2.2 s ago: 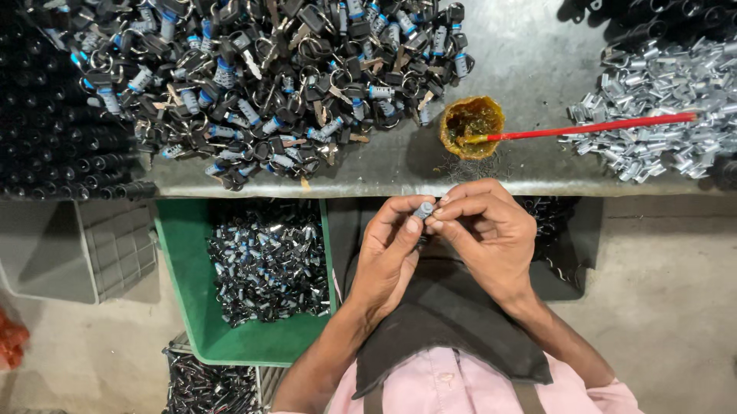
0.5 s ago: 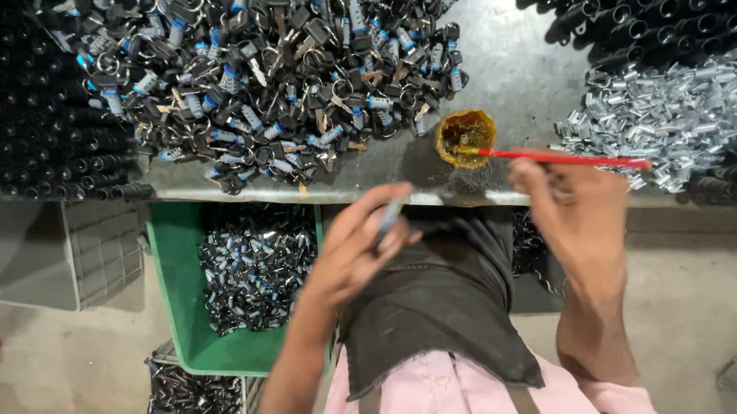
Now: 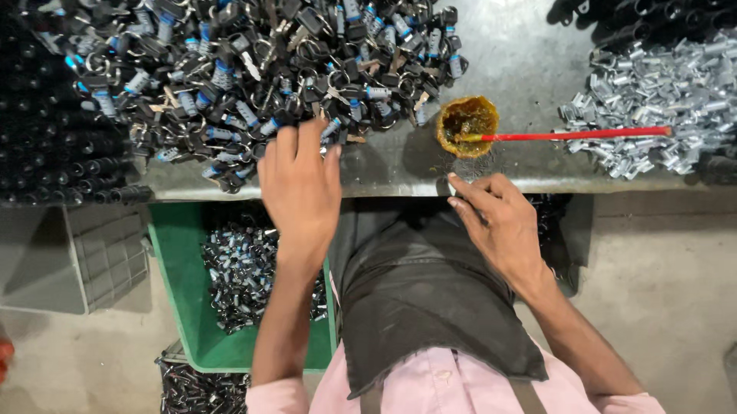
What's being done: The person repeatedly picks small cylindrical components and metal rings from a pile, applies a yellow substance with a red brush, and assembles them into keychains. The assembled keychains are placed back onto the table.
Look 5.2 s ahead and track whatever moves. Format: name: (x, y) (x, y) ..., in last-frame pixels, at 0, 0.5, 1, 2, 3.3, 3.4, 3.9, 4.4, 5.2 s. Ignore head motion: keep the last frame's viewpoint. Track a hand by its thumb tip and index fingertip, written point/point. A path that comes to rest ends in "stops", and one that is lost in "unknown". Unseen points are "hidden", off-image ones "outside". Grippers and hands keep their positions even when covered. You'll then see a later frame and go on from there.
red brush: (567, 136) (567, 136) (567, 136) (567, 136) (555, 134) (551, 135) (568, 159) (560, 144) (560, 144)
grey-blue lock cylinder with keys: (329, 129) (374, 183) (430, 224) (277, 160) (426, 180) (429, 168) (423, 171) hidden hidden
grey-blue lock cylinder with keys: hidden hidden hidden (363, 141) (363, 141) (363, 141) (363, 141) (363, 141) (363, 205)
left hand: (336, 152)/(322, 126) (382, 181)/(377, 165) (428, 220)/(427, 228) (290, 170)/(282, 151) (418, 193)/(418, 179) (417, 175)/(424, 167) (405, 177)/(418, 167) (357, 184)/(366, 166) (355, 184)/(373, 191)
right hand: (452, 206)/(452, 180) (451, 207)/(449, 194) (438, 230)/(441, 223) (453, 214)/(458, 209) (537, 144)/(551, 120) (545, 146)/(549, 134) (553, 155)/(554, 149) (415, 205)/(410, 183) (448, 220)/(455, 213)

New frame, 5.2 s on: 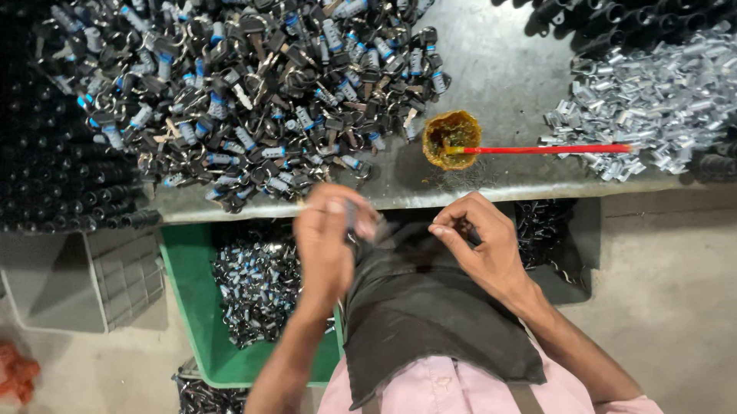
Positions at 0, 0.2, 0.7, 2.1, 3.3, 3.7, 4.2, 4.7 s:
grey-blue lock cylinder with keys: (351, 219) (390, 241) (380, 271) (420, 189) hidden hidden hidden hidden
left hand: (339, 199)/(359, 205) (376, 216)/(409, 235) (371, 229)/(398, 237) (407, 198)/(413, 190) (340, 164)/(342, 153) (341, 182)/(351, 158) (422, 224)/(423, 224) (406, 192)/(404, 194)
right hand: (436, 229)/(442, 222) (432, 228)/(436, 221) (429, 233)/(433, 227) (510, 143)/(512, 130) (442, 218)/(438, 195) (449, 211)/(445, 202) (434, 230)/(438, 223) (426, 208)/(426, 199)

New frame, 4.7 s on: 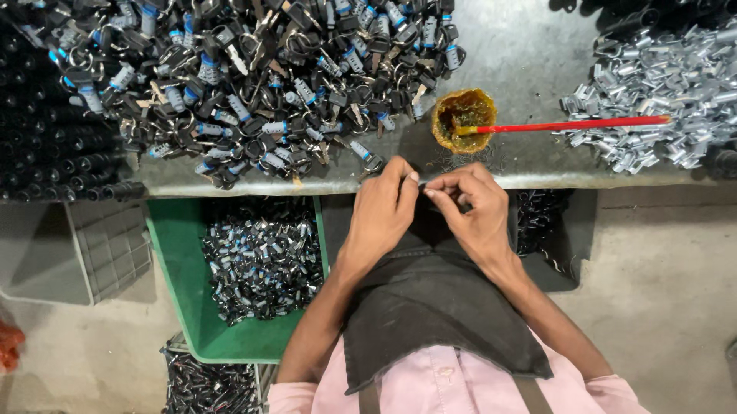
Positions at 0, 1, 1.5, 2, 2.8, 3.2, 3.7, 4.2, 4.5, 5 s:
red brush: (564, 125) (564, 125) (564, 125) (564, 125) (595, 149) (574, 142) (578, 99) stops
grey-blue lock cylinder with keys: (362, 151) (390, 214) (409, 209) (418, 214) (425, 158) (405, 184) hidden hidden hidden hidden
grey-blue lock cylinder with keys: (386, 122) (386, 122) (386, 122) (386, 122) (386, 122) (386, 122) (386, 119) (392, 198) (416, 206) (425, 217)
left hand: (414, 174)/(411, 177) (381, 208)/(410, 212) (402, 216)/(412, 203) (402, 217)/(420, 207) (407, 168)/(418, 162) (391, 185)/(413, 166) (388, 136)/(394, 121) (386, 203)/(396, 185) (412, 219)/(415, 198) (416, 226)/(429, 211)
right hand: (433, 193)/(434, 183) (422, 217)/(429, 210) (419, 221)/(423, 212) (428, 222)/(434, 211) (563, 140)/(562, 133) (541, 145)/(545, 136) (410, 202)/(410, 175) (433, 209)/(431, 200) (429, 215)/(434, 208) (433, 226)/(449, 206)

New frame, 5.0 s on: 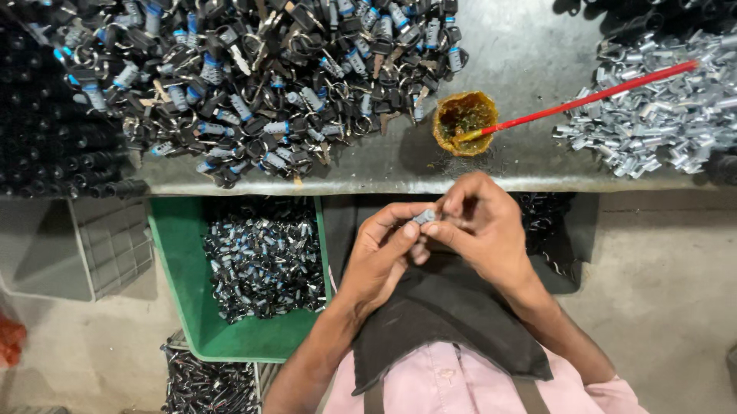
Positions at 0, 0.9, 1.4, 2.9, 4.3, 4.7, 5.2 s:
red brush: (578, 102) (571, 155) (566, 125) (565, 134) stops
grey-blue lock cylinder with keys: (423, 219) (422, 167) hidden hidden hidden hidden hidden
grey-blue lock cylinder with keys: hidden hidden hidden (415, 209) (404, 239) hidden hidden
left hand: (414, 227)/(427, 212) (407, 174)/(420, 169) (355, 194)/(346, 188) (409, 223)/(414, 206) (397, 251)/(411, 228) (395, 134)/(376, 124) (365, 143)/(360, 131)
right hand: (431, 228)/(447, 207) (560, 152)/(553, 150) (517, 139)/(515, 130) (429, 219)/(434, 209) (535, 144)/(535, 136) (451, 214)/(450, 196) (424, 225)/(413, 214)

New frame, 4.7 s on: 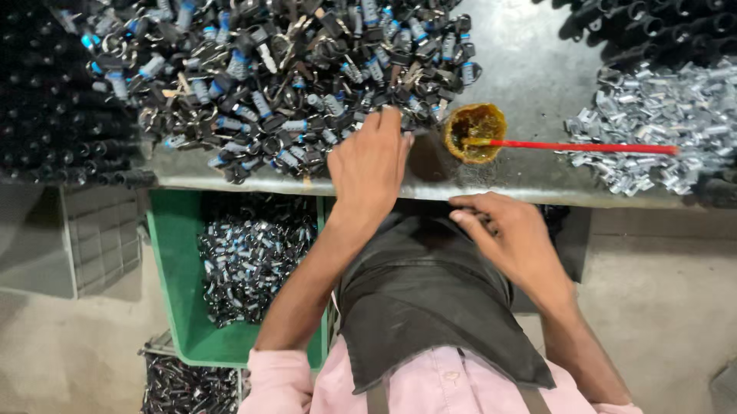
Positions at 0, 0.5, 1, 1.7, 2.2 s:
left hand: (408, 137)/(391, 127) (379, 145)/(375, 133) (388, 131)/(387, 122) (372, 146)/(350, 158) (384, 139)/(362, 129)
right hand: (459, 217)/(458, 200) (432, 227)/(421, 216) (419, 230)/(401, 219) (456, 241)/(433, 230) (657, 155)/(629, 155)

